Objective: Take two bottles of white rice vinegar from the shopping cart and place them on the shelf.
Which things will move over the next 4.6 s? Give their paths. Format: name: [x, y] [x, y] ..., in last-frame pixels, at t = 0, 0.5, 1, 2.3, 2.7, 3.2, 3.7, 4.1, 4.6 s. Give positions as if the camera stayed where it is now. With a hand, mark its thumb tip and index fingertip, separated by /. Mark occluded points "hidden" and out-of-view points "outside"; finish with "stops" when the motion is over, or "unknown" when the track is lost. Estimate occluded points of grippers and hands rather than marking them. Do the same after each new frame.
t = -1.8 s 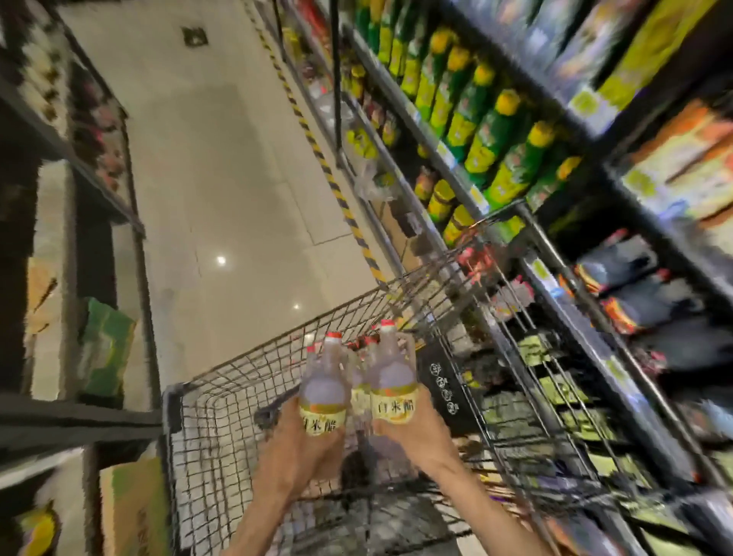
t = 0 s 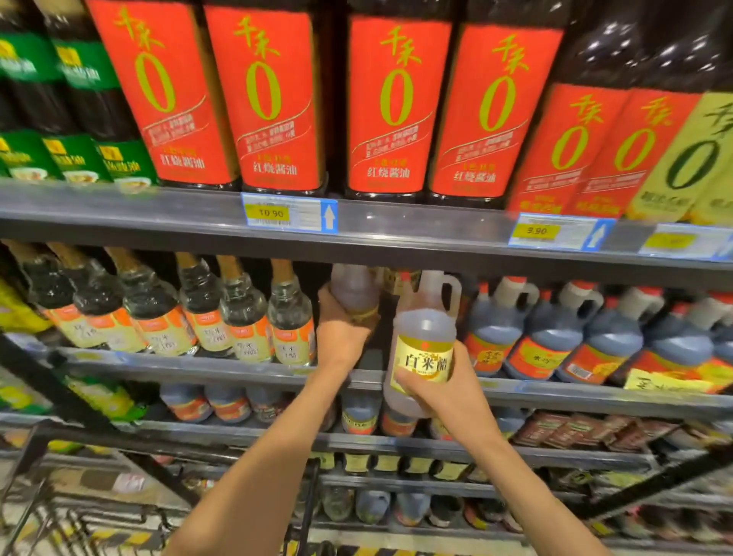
white rice vinegar bottle: [421, 353] [410, 323] [401, 302] stops

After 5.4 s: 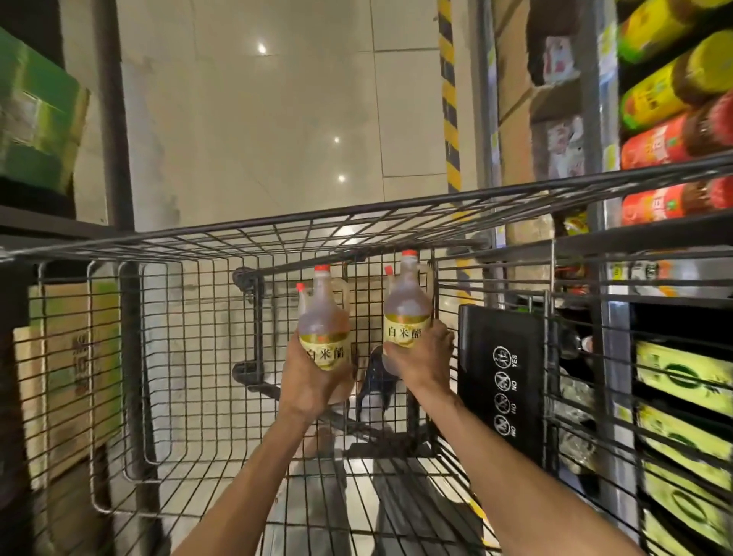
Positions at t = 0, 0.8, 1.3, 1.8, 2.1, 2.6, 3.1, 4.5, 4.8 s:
white rice vinegar bottle: [324, 338] [314, 335] [387, 419] outside outside hidden hidden outside outside
white rice vinegar bottle: [407, 321] [399, 341] [531, 470] hidden hidden hidden hidden hidden hidden
left hand: [350, 370]/[329, 342] [335, 377]/[303, 335] outside/[429, 538] unknown
right hand: [385, 349]/[425, 327] [366, 374]/[394, 343] [459, 555]/[519, 466] unknown

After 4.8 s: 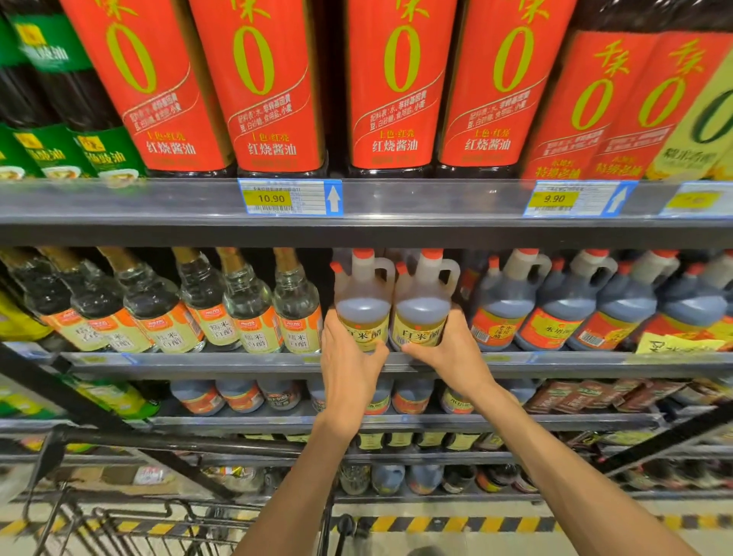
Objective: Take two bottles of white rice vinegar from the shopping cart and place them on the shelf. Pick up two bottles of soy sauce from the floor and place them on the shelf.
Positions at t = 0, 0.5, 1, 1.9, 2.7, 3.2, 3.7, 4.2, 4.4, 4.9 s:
white rice vinegar bottle: [362, 310] [366, 308] [367, 295] [367, 295] hidden hidden hidden hidden hidden hidden
left hand: [380, 342]/[336, 309] [384, 347]/[338, 310] [388, 367]/[335, 323] outside outside unknown
right hand: [405, 348]/[433, 316] [403, 347]/[431, 316] [405, 363]/[434, 315] outside unknown

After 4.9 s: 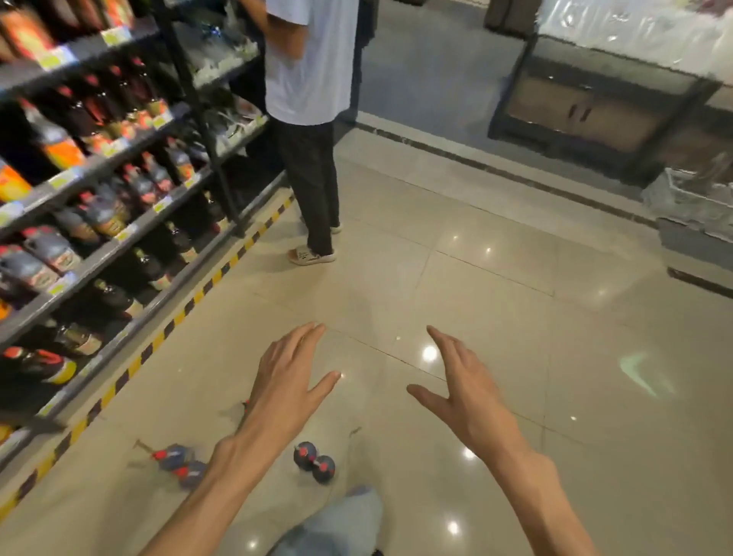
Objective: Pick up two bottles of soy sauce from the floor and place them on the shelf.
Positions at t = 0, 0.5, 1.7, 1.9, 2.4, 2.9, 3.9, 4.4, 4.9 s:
dark soy sauce jug with red cap: [324, 469] [324, 469] [324, 469] [324, 469] [316, 475] [328, 486] outside outside hidden
dark soy sauce jug with red cap: [305, 455] [305, 455] [305, 455] [305, 455] [305, 455] [303, 453] outside outside hidden
left hand: [335, 368]/[318, 324] [270, 356]/[233, 339] [325, 451]/[334, 482] [323, 450]/[325, 481] [314, 461]/[313, 488] [323, 469]/[324, 494] outside outside unknown
right hand: [411, 382]/[432, 325] [318, 327]/[301, 281] [311, 446]/[286, 443] [318, 441]/[294, 439] [317, 446]/[291, 444] [316, 456]/[298, 453] outside outside unknown

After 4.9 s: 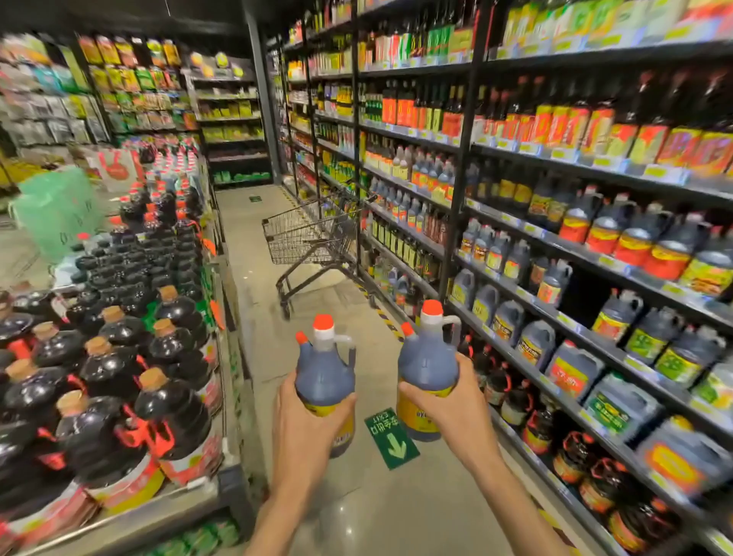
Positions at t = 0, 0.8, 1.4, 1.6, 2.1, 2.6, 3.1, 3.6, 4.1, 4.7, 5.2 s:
dark soy sauce jug with red cap: [325, 390] [395, 208] [450, 177] [461, 177] [479, 174] [485, 175] [491, 189] stops
dark soy sauce jug with red cap: [426, 375] [437, 213] [475, 180] [480, 181] [486, 179] [494, 179] [499, 186] [501, 186] [503, 193] stops
left hand: [352, 398]/[337, 372] [410, 216]/[391, 201] [460, 184]/[452, 174] [472, 179]/[467, 179] [493, 175]/[489, 176] [499, 174]/[496, 180] [491, 201]/[488, 196] stops
right hand: [400, 388]/[437, 352] [425, 215]/[451, 205] [464, 180]/[486, 181] [474, 184]/[497, 182] [486, 178]/[503, 183] [498, 176]/[504, 187] [499, 185]/[514, 185] [497, 197]/[511, 187] [498, 202]/[513, 199] [497, 203]/[517, 200] [496, 204]/[519, 202]

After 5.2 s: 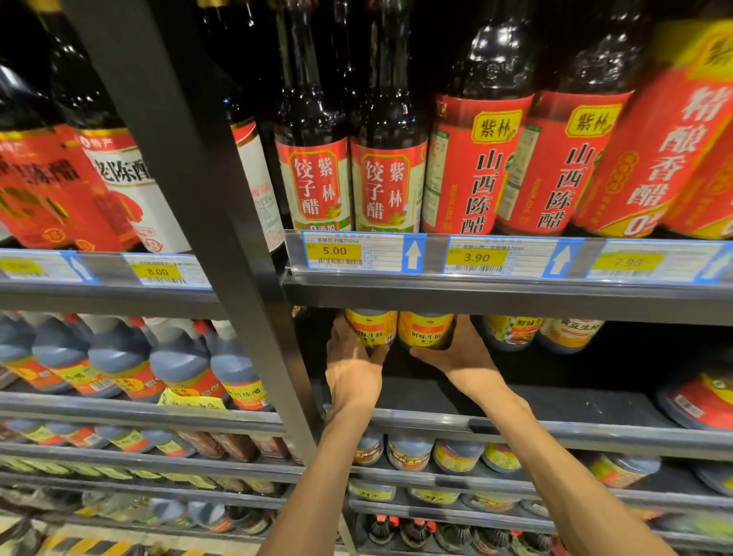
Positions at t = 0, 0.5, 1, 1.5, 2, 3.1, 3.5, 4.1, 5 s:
left hand: [385, 344]/[344, 318] [386, 357]/[352, 337] [519, 459]/[514, 387] outside unknown
right hand: [408, 353]/[440, 313] [412, 372]/[454, 316] [565, 490]/[607, 416] outside unknown

